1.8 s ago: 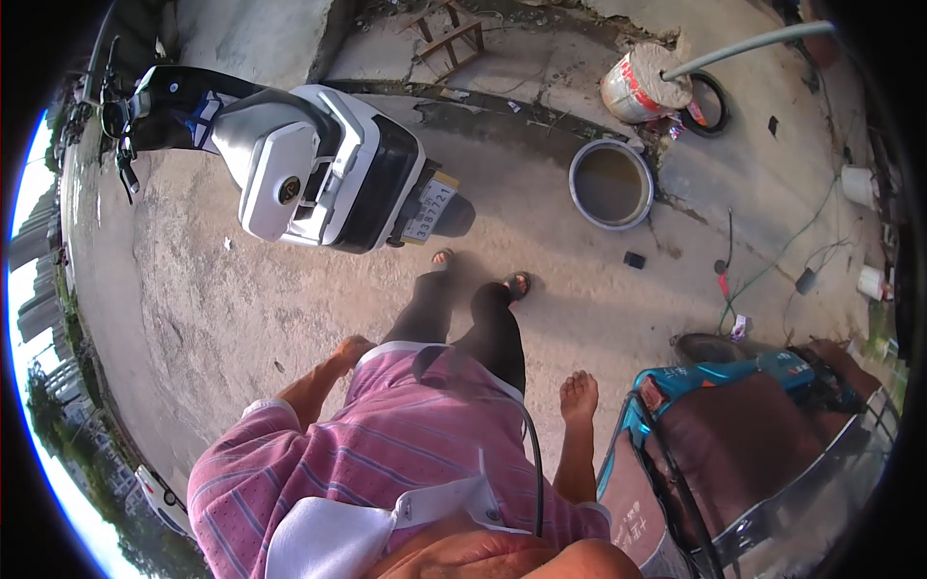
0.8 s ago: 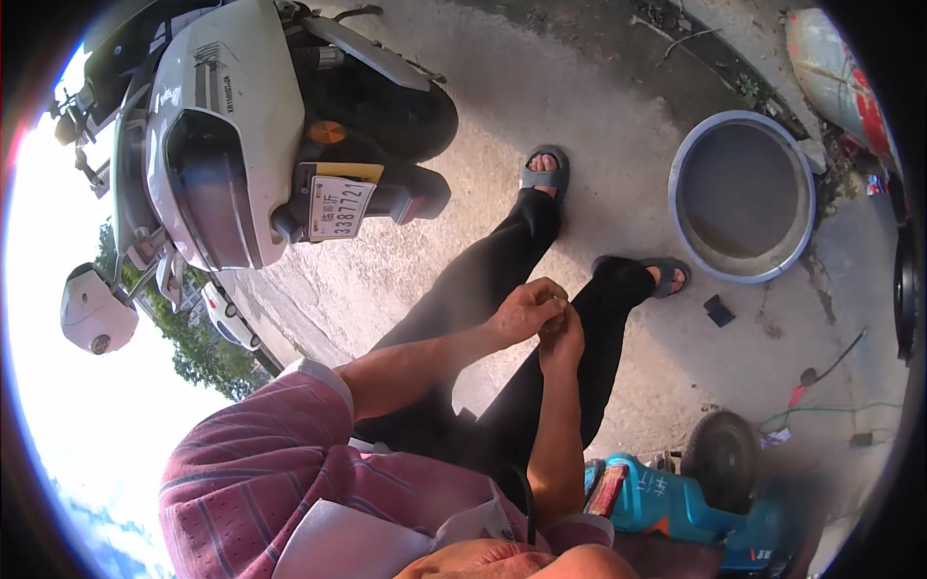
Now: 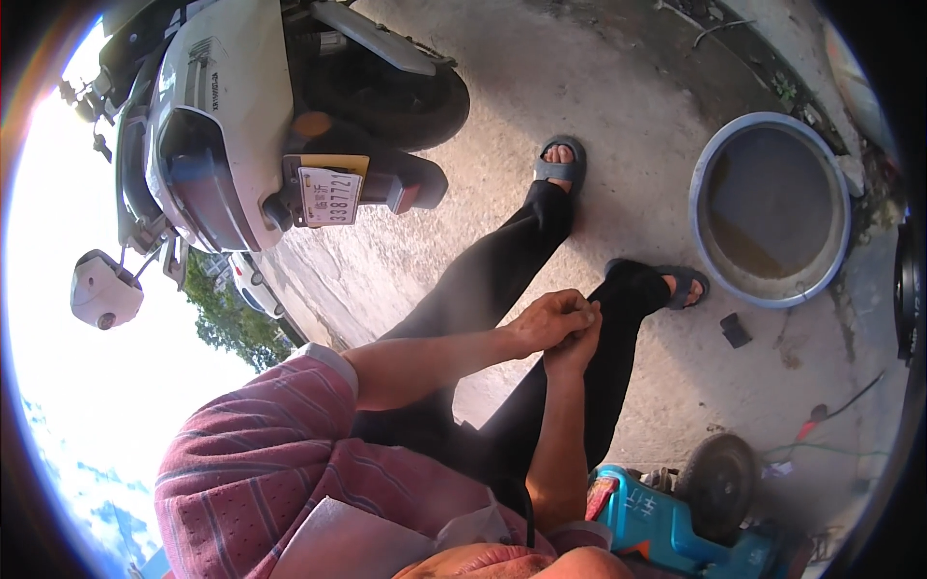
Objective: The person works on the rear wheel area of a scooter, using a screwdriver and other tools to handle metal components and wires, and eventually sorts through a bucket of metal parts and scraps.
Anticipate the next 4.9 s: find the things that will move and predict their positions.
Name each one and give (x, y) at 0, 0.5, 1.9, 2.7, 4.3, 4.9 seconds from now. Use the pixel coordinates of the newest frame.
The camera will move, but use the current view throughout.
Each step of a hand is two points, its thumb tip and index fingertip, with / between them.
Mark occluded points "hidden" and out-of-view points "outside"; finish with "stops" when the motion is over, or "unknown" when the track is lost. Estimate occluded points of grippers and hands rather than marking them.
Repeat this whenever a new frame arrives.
left hand: (592, 317)/(590, 321) (578, 324)/(579, 326) (468, 237)/(472, 221) (461, 229)/(462, 208) (461, 226)/(463, 200) (461, 225)/(462, 200)
right hand: (594, 310)/(572, 304) (557, 333)/(546, 317) (474, 59)/(475, 74) (459, 60)/(467, 63) stops

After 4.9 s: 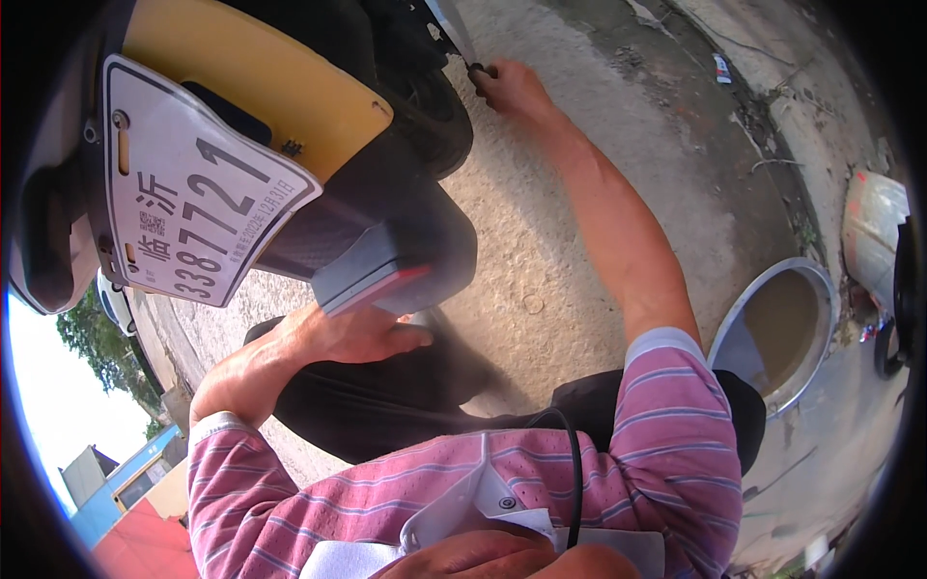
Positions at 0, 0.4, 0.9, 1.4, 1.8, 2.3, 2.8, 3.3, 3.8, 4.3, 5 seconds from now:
small dark metal nut: (477, 69) (475, 72) (477, 71) (476, 72) (477, 71) hidden hidden hidden hidden (480, 78) (450, 81)
left hand: (420, 337)/(426, 293) (420, 342)/(429, 288) (423, 339)/(429, 296) (423, 338)/(430, 294) (424, 340)/(432, 295) (426, 342)/(430, 294) (421, 338)/(445, 270) (419, 340)/(443, 269) (428, 345)/(434, 297) (426, 343)/(433, 295) (586, 215)/(596, 149)
right hand: (476, 72)/(486, 78) (474, 75)/(477, 90) (472, 66)/(472, 86) (471, 76)/(487, 71) (470, 74)/(473, 86) (474, 69)/(469, 86) (475, 74)/(483, 85) (474, 79)/(487, 74) (475, 75)/(481, 84) (482, 69)/(473, 82) (446, 90)/(437, 100)

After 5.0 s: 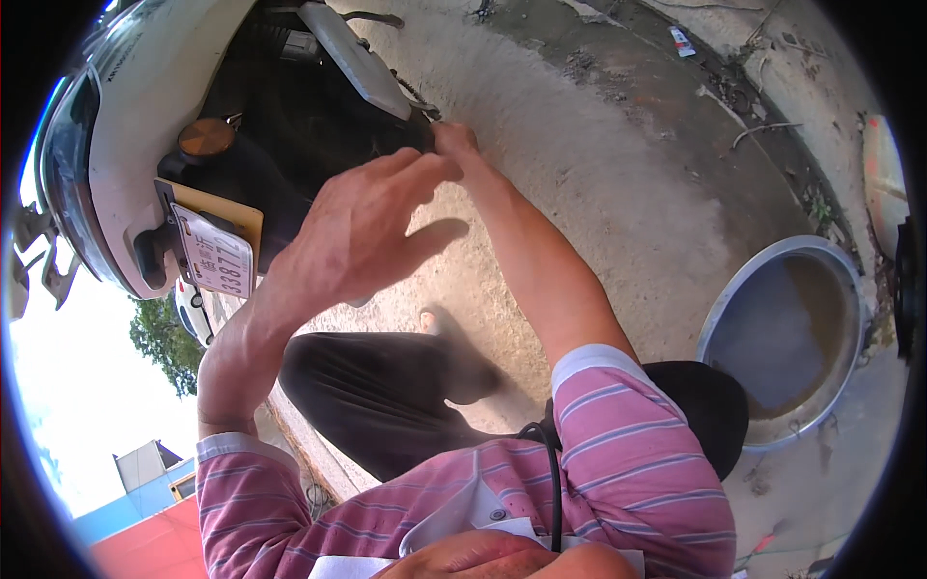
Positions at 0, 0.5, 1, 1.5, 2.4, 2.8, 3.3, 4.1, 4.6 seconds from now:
left hand: (446, 225)/(447, 172) (432, 53)/(409, 29) (422, 110)/(411, 70) (416, 114)/(397, 92) (425, 120)/(408, 95) (423, 116)/(403, 94) (423, 117)/(407, 95) (432, 110)/(419, 84) (419, 120)/(409, 90)
right hand: (431, 127)/(426, 137) (476, 129)/(467, 135) (479, 133)/(472, 141) (445, 131)/(441, 141) (438, 115)/(445, 128) (433, 120)/(440, 123) (430, 119)/(440, 127) (441, 122)/(445, 128) (431, 123)/(437, 129)

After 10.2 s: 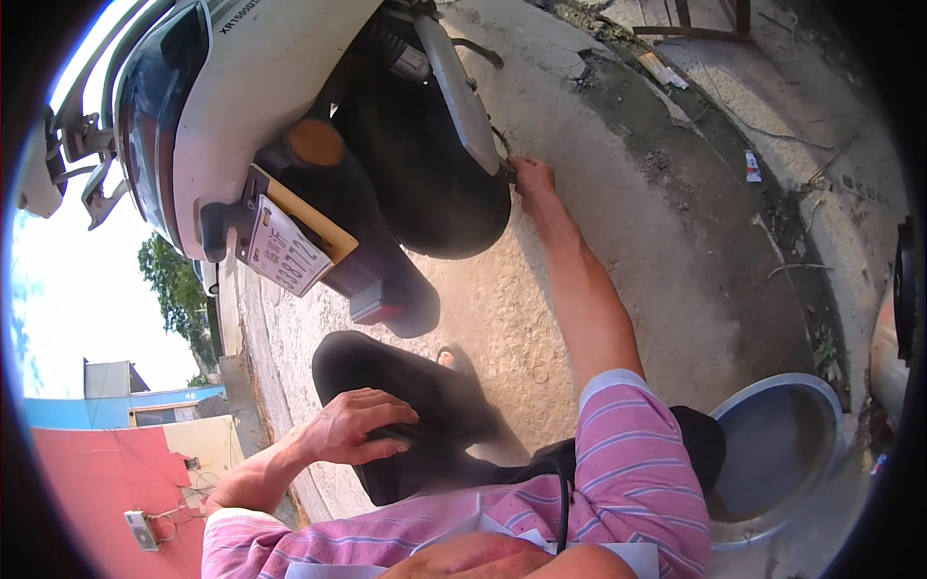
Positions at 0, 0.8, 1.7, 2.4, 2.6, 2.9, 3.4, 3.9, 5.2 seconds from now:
small dark metal nut: (511, 161) (530, 178) hidden hidden hidden hidden hidden hidden hidden
left hand: (406, 446)/(414, 416) (397, 395)/(403, 369) (369, 293)/(381, 277) (415, 229)/(433, 220) (394, 211)/(426, 206) (388, 206)/(427, 204) (388, 201)/(417, 190) (388, 206)/(379, 186) (485, 248)/(480, 239)
right hand: (504, 156)/(504, 161) (531, 166)/(529, 171) (558, 174)/(555, 179) (599, 166)/(596, 170) (603, 156)/(598, 158) (603, 159)/(597, 160) (604, 155)/(595, 155) (603, 162)/(597, 162) (569, 245)/(566, 255)

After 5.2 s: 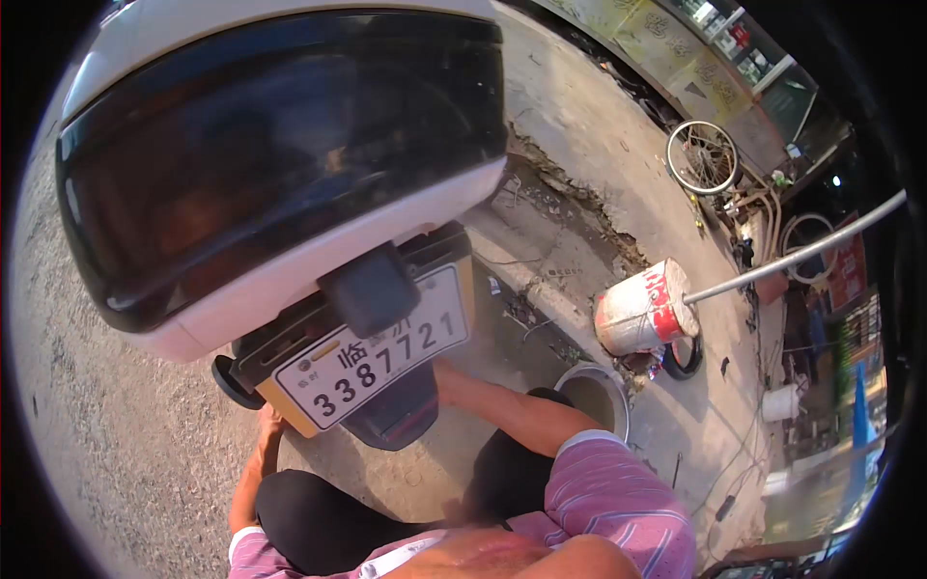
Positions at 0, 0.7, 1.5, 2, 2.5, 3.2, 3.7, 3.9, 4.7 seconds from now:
left hand: (293, 390)/(285, 382) (262, 545)/(255, 551) outside (730, 426)/(717, 431) (727, 390)/(720, 390) (758, 345)/(753, 345) (777, 364)/(772, 373) (763, 320)/(757, 328) (747, 229)/(743, 237)
right hand: (402, 358)/(400, 366) (523, 513)/(502, 512) (686, 550)/(683, 546) (738, 535)/(737, 540) (776, 456)/(775, 456) (792, 380)/(790, 373) (790, 339)/(789, 336) (785, 315)/(785, 313) (761, 230)/(759, 227)

